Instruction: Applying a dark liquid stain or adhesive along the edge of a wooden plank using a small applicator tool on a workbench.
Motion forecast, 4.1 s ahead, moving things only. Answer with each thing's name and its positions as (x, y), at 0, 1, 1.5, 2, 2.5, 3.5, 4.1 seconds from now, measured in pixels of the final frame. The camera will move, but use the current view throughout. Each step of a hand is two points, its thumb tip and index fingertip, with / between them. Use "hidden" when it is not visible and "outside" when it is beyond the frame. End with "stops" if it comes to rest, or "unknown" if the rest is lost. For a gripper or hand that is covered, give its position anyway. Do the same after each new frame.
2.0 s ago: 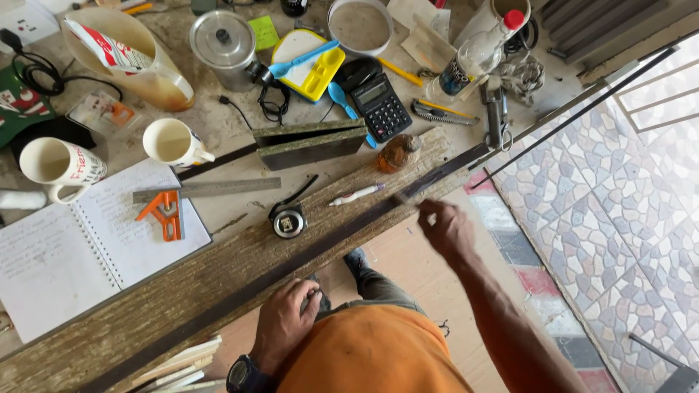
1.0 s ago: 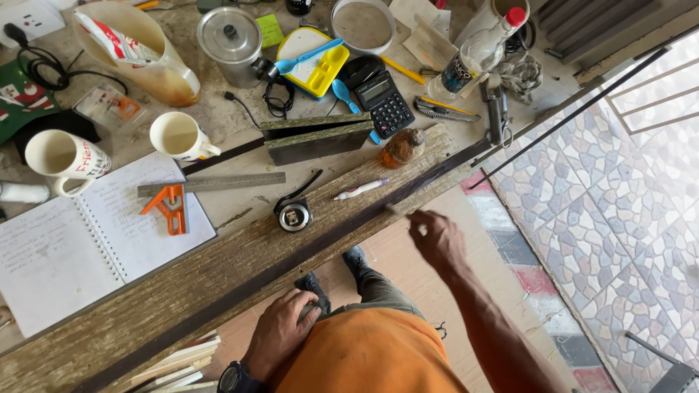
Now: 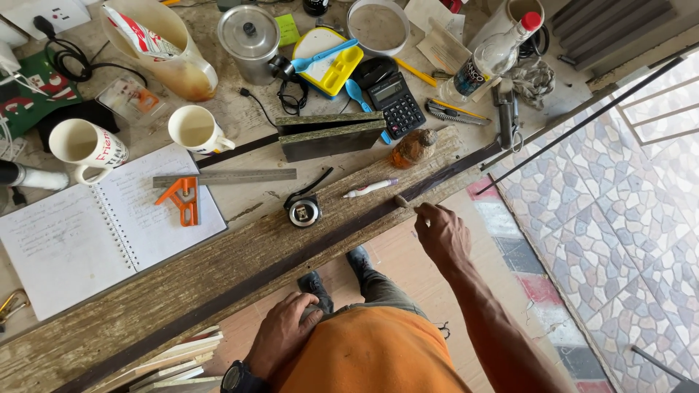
small applicator brush: (408, 205) (375, 222) (377, 225) (424, 199) (426, 196) (458, 179) (446, 180)
left hand: (321, 308)/(318, 306) (314, 312)/(312, 307) (316, 311)/(313, 309) (321, 308)/(316, 307) (325, 302)/(316, 299) (298, 307)/(295, 313) unknown
right hand: (423, 213)/(417, 218) (393, 228)/(383, 226) (392, 233)/(381, 231) (439, 210)/(429, 205) (440, 205)/(430, 203) (469, 191)/(457, 193) (455, 196)/(449, 196)

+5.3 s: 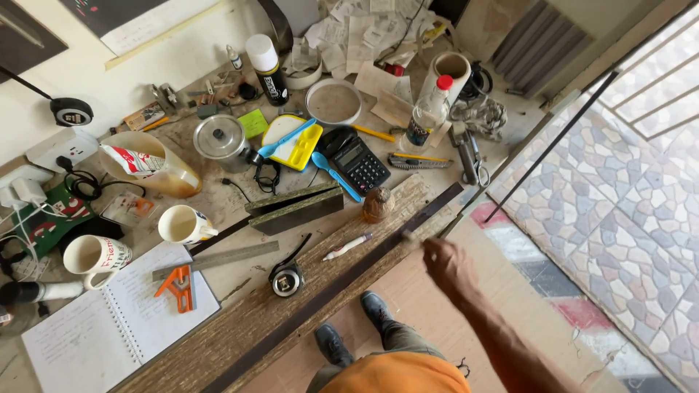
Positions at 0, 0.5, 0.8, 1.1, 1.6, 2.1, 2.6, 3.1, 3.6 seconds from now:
small applicator brush: (416, 240) (429, 225) (427, 224) (473, 199) (333, 312) (276, 345) outside outside outside
long dark edge-banding strip: (282, 333) (282, 333) (282, 333) (282, 333) (282, 333) (282, 333) (245, 362) (236, 365) (251, 353)
right hand: (425, 253)/(418, 249) (440, 237)/(434, 234) (440, 236)/(434, 234) (475, 211)/(476, 201) (348, 320)/(335, 311) (281, 365)/(263, 352) outside outside outside

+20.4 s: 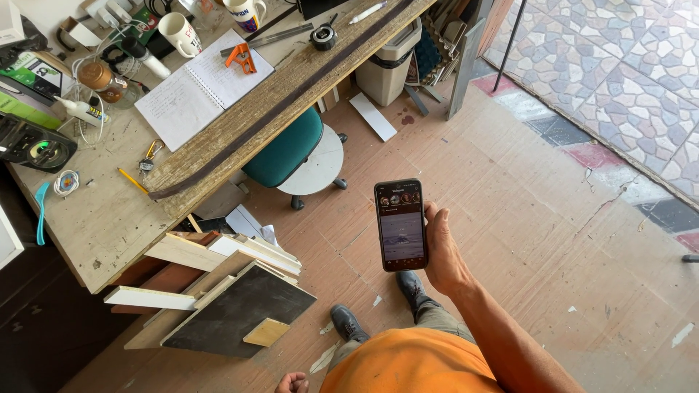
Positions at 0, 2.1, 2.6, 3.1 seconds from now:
black smartphone: (401, 225) (410, 237) stops
right hand: (445, 211)/(403, 206) (458, 225)/(411, 217) (455, 227)/(409, 221) (419, 250)/(410, 218)

